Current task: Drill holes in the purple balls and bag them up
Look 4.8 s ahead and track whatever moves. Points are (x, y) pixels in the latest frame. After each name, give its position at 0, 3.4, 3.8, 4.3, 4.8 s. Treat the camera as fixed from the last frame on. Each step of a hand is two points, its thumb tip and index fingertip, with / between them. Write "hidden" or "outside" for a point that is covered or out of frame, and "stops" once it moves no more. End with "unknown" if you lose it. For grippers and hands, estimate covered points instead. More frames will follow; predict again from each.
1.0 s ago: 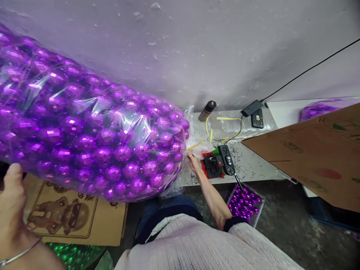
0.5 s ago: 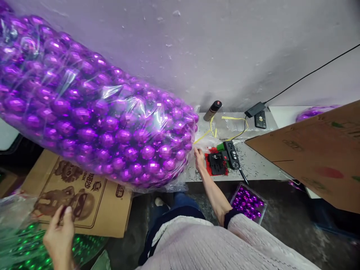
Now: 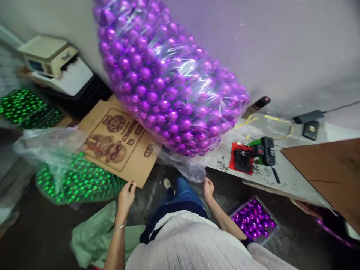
empty clear plastic bag: (183, 165) (157, 207) (197, 201) (242, 207) (230, 195)
left hand: (135, 184)/(135, 182) (155, 214)/(153, 216) (221, 226)/(213, 216) (264, 242)/(263, 245) (231, 209)/(226, 210)
right hand: (202, 178)/(200, 181) (232, 190)/(236, 186) (218, 171)/(218, 164) (258, 193)/(250, 188) (255, 178)/(249, 171)

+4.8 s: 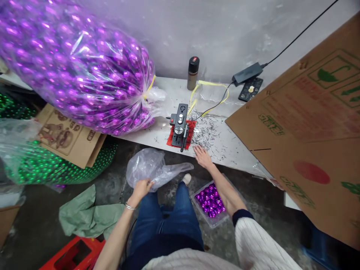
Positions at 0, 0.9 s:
empty clear plastic bag: (151, 170) (144, 188)
left hand: (152, 183)/(151, 185) (158, 183)/(150, 170)
right hand: (194, 154)/(193, 148) (163, 215)/(150, 210)

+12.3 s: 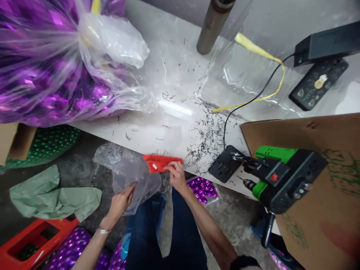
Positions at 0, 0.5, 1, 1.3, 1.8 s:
empty clear plastic bag: (129, 174) (123, 197) (120, 188) (114, 186) (117, 163)
red cloth: (162, 163) (197, 124) (175, 162) (156, 168) (168, 146)
left hand: (132, 191)/(136, 184) (107, 241)/(118, 234) (103, 227)/(111, 223) (116, 207)/(113, 193) (158, 144)/(159, 135)
right hand: (170, 169)/(161, 168) (209, 115)/(204, 113) (177, 167)/(177, 163) (156, 166)/(164, 159) (178, 136)/(181, 127)

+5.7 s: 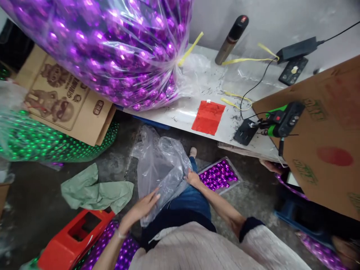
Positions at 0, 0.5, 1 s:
empty clear plastic bag: (160, 171) (174, 168) (192, 149)
left hand: (156, 195)/(158, 189) (172, 155)/(170, 156) (157, 112)/(153, 116)

